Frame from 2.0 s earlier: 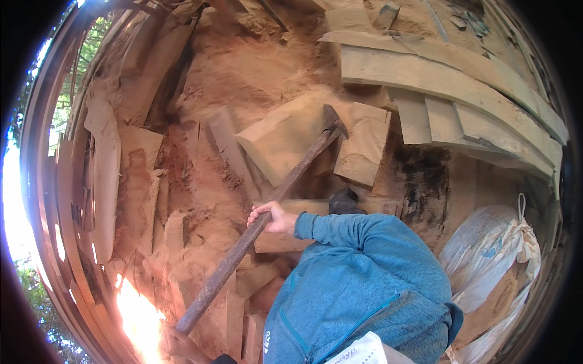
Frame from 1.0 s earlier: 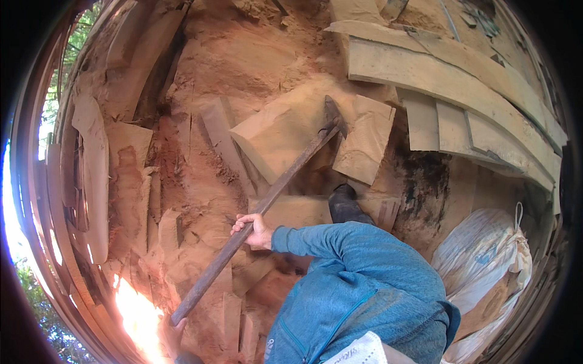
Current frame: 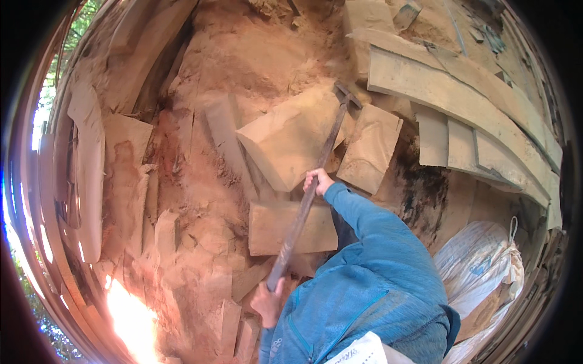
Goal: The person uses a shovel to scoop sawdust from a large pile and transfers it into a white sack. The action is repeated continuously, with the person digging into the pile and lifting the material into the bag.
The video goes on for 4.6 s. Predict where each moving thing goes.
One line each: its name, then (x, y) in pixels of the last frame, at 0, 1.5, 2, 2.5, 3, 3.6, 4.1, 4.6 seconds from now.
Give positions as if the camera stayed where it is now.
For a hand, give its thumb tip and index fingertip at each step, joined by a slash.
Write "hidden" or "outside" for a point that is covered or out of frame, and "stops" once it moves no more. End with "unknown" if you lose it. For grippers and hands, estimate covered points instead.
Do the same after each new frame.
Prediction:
long wooden-handled shovel: (314, 182) (317, 171) (307, 185) (309, 180) (316, 178) (306, 194) (291, 183) (293, 181)
left hand: (279, 281)/(265, 290) (300, 276)/(292, 276) (295, 330)/(288, 328) (305, 304)/(297, 305) (301, 306)/(291, 307) (296, 326)/(289, 328) (297, 318)/(291, 323) (302, 315)/(294, 323)
right hand: (307, 174)/(310, 175) (311, 171)/(312, 172) (297, 216)/(299, 217) (299, 197)/(302, 196) (304, 199)/(305, 196) (293, 223)/(292, 221) (282, 211)/(282, 209) (286, 208)/(285, 206)

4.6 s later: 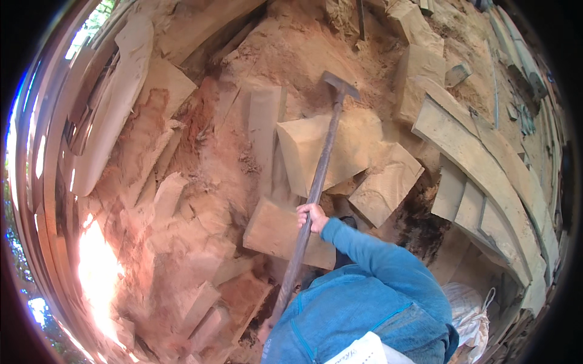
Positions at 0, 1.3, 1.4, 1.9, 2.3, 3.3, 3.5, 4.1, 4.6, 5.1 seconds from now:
long wooden-handled shovel: (316, 189) (300, 146) (297, 145) (244, 143) (254, 122) (237, 65) (214, 48) (201, 84) (244, 129) (310, 115)
left hand: (279, 319)/(267, 325) (292, 281)/(285, 285) (282, 287)/(272, 289) (173, 337)/(147, 332) outside/(128, 363) unknown
right hand: (301, 211)/(301, 210) (288, 158)/(294, 158) (285, 160)/(292, 160) (262, 122)/(262, 120) (279, 102)/(276, 101) (248, 51)/(255, 58) (236, 40)/(241, 44) (222, 65)/(223, 70) (242, 116)/(243, 119) (300, 109)/(304, 113)

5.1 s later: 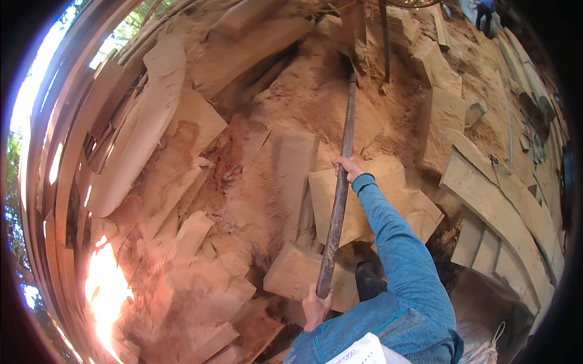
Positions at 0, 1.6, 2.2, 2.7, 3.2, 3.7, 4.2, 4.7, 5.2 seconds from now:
long wooden-handled shovel: (344, 168) (402, 174) (378, 172) (388, 190) (398, 169) (395, 178) (393, 174) (386, 174) (450, 209)
left hand: (330, 291)/(319, 286) (378, 217)/(401, 198) (334, 242)/(329, 217) (358, 287)/(347, 272) (386, 244)/(377, 231) (377, 250)/(371, 241) (365, 264)/(357, 252) (329, 299)/(323, 287) (311, 318)/(302, 303)
right hand: (333, 160)/(337, 164) (387, 156)/(389, 159) (368, 166)/(369, 167) (378, 188)/(377, 188) (394, 156)/(398, 159) (391, 172)/(392, 175) (385, 176)/(386, 181) (375, 171)/(375, 178) (436, 187)/(436, 195)

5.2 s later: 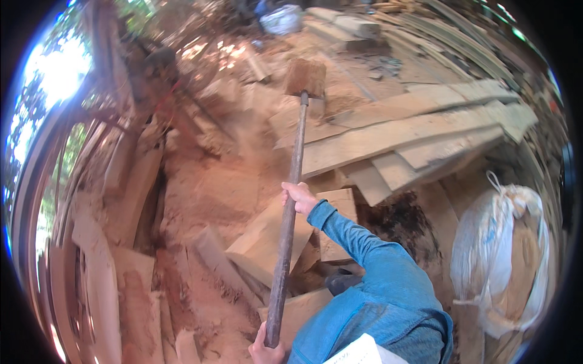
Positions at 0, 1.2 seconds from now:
long wooden-handled shovel: (292, 187) (473, 236)
left hand: (282, 330)/(263, 324) (363, 255)/(382, 244)
right hand: (281, 185)/(286, 188) (486, 222)/(477, 226)

